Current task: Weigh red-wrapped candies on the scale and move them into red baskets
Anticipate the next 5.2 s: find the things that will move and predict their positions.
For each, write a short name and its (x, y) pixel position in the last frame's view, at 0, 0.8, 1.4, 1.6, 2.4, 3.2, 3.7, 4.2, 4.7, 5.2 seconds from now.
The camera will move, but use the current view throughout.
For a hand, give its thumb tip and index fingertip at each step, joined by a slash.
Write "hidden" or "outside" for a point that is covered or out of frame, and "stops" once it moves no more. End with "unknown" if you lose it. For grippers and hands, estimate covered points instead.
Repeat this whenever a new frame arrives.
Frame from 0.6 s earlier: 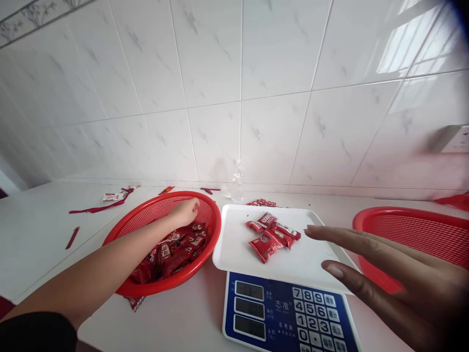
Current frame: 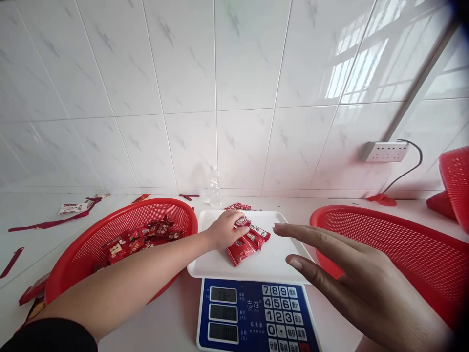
pair of red candies with white labels: (256, 236) (255, 237) (260, 247) (263, 247) (262, 249) (253, 247) (253, 247) (253, 247) (249, 248) (320, 224)
bunch of red-wrapped candies: (240, 247) (233, 250) (236, 244) (234, 235) stops
left hand: (249, 227)/(248, 216) (264, 245)/(256, 225) (266, 262)/(264, 234) (271, 243)/(260, 225) (273, 248)/(261, 227) (226, 255)/(228, 222) (195, 281)/(203, 271) (200, 291)/(206, 279) (198, 288)/(205, 277) (199, 289)/(208, 282)
right hand: (289, 256)/(274, 227) (286, 257)/(268, 229) (286, 257)/(269, 227) (286, 256)/(266, 225) (286, 257)/(267, 225) (281, 262)/(262, 235) unknown

